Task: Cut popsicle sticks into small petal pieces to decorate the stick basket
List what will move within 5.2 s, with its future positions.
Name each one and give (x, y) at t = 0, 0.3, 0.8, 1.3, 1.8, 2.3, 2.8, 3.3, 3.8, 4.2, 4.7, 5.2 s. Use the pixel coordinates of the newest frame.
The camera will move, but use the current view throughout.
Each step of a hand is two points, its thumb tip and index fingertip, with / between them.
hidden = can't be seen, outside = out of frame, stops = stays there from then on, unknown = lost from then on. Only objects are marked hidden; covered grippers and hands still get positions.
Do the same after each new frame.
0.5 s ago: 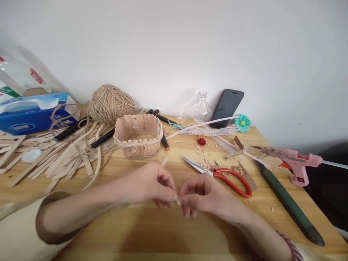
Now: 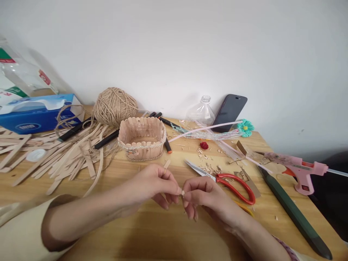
scissors with red and yellow handles: (216, 179) (216, 179) (216, 179) (215, 182) (243, 196) (219, 209) (212, 205) (212, 202) (213, 208) (220, 210) (224, 211) (236, 219)
small wooden petal piece: (183, 193) (183, 198) (190, 216) (191, 182) (194, 173) (217, 178) (211, 174) (209, 172) (207, 172) (214, 175) (215, 176) (221, 178)
left hand: (183, 192)/(178, 196) (188, 192)/(177, 192) (194, 211)/(185, 213) (193, 181)/(186, 186) (197, 171)/(189, 177) (216, 177)/(211, 178) (210, 174)/(207, 181) (205, 169)/(204, 179) (204, 169)/(202, 183) (210, 172)/(210, 182) (211, 174)/(211, 183) (218, 177)/(216, 186)
right hand: (182, 196)/(184, 205) (186, 203)/(187, 212) (191, 216)/(192, 221) (232, 194)/(225, 180) (230, 193)/(238, 192) (216, 253)/(191, 213) (198, 237)/(190, 200) (196, 228)/(190, 200) (197, 230)/(195, 210) (210, 239)/(200, 211) (208, 240)/(206, 216) outside/(230, 239)

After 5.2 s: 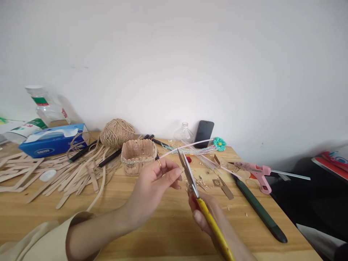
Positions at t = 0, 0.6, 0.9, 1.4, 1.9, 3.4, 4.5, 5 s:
scissors with red and yellow handles: (197, 197) (206, 205) (205, 204) (206, 205) (222, 194) (230, 196) (200, 210) (201, 209)
small wooden petal piece: (183, 169) (187, 175) (186, 174) (185, 176) (187, 179) (192, 192) (189, 182) (188, 183)
left hand: (181, 168)/(181, 173) (186, 175)/(185, 179) (185, 174)/(185, 179) (184, 175)/(183, 180) (188, 178)/(185, 185) (193, 191)/(187, 190) (192, 183)/(184, 185) (191, 183)/(184, 183)
right hand: (190, 211)/(197, 214) (201, 222)/(208, 224) (198, 221)/(208, 223) (192, 220)/(215, 224) (205, 205)/(215, 213) (192, 190)/(201, 190) (187, 223)/(187, 212) (186, 220)/(201, 224)

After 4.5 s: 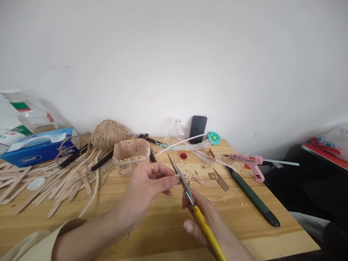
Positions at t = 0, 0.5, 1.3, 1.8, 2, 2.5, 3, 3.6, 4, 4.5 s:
scissors with red and yellow handles: (193, 204) (194, 203) (200, 197) (196, 204) (194, 203) (191, 200) (192, 198) (197, 199) (191, 198) (196, 196)
small wooden petal piece: (180, 178) (179, 178) (178, 175) (177, 176) (176, 176) (176, 174) (176, 175) (168, 174) (176, 173) (174, 170)
left hand: (182, 178)/(175, 180) (182, 178)/(175, 179) (180, 175)/(173, 176) (178, 176)/(172, 171) (178, 176)/(171, 173) (179, 174)/(171, 175) (178, 176)/(172, 174) (169, 174)/(168, 178) (177, 173)/(174, 173) (176, 169)/(176, 165)
right hand: (180, 218)/(181, 207) (179, 215)/(195, 218) (188, 211)/(199, 215) (187, 222)/(192, 218) (181, 219)/(189, 214) (179, 213)/(186, 210) (184, 210)/(191, 214) (193, 205)/(198, 219) (182, 207)/(191, 218) (191, 208)/(182, 205)

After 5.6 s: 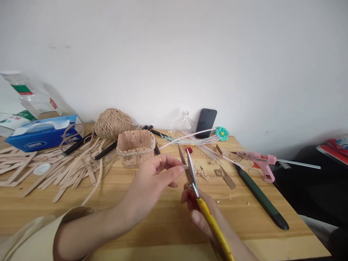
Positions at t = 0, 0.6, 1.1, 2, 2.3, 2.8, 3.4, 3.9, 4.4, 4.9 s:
scissors with red and yellow handles: (197, 197) (193, 195) (194, 194) (200, 197) (200, 198) (199, 197) (200, 198) (216, 190) stops
right hand: (189, 209)/(184, 204) (184, 210)/(178, 199) (184, 206)/(183, 204) (196, 212)/(194, 216) (195, 213)/(193, 215) (191, 211)/(192, 211) (191, 212)/(192, 210) (198, 194)/(220, 194) (208, 190)/(228, 193) (201, 195)/(226, 197)

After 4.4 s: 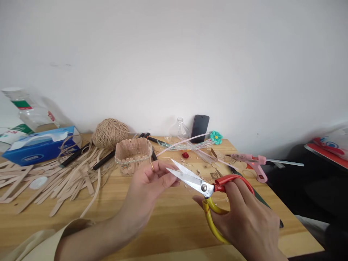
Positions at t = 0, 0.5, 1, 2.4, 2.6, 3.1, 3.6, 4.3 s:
scissors with red and yellow handles: (212, 191) (211, 193) (217, 192) (200, 200) (196, 199) (194, 198) (199, 195) (208, 176)
right hand: (202, 192)/(220, 194) (196, 198)/(220, 198) (202, 199)/(224, 197) (190, 213)/(200, 219) (188, 213)/(197, 219) (185, 208)/(194, 218) (190, 203)/(197, 211) (202, 181)/(208, 196)

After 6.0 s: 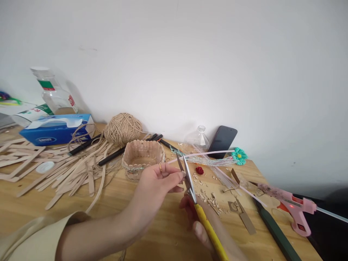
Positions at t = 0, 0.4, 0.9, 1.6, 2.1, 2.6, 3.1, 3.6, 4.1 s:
scissors with red and yellow handles: (196, 203) (197, 204) (199, 204) (200, 206) (200, 206) (201, 208) (200, 207) (204, 204) (204, 211)
small wooden petal piece: (184, 174) (185, 175) (185, 175) (185, 177) (188, 178) (189, 181) (187, 182) (187, 179) (186, 175)
left hand: (186, 174)/(182, 176) (187, 173)/(184, 175) (187, 174)/(184, 176) (185, 176)/(183, 178) (190, 177)/(188, 178) (189, 182)/(191, 184) (187, 180)/(188, 185) (188, 178)/(188, 181) (186, 175)/(184, 182)
right hand: (192, 224)/(182, 212) (196, 225)/(191, 219) (195, 224)/(198, 222) (195, 223)/(203, 225) (187, 219)/(202, 223) (186, 220)/(204, 223) (186, 222)/(207, 224) (199, 220)/(210, 226) (210, 231)/(204, 233)

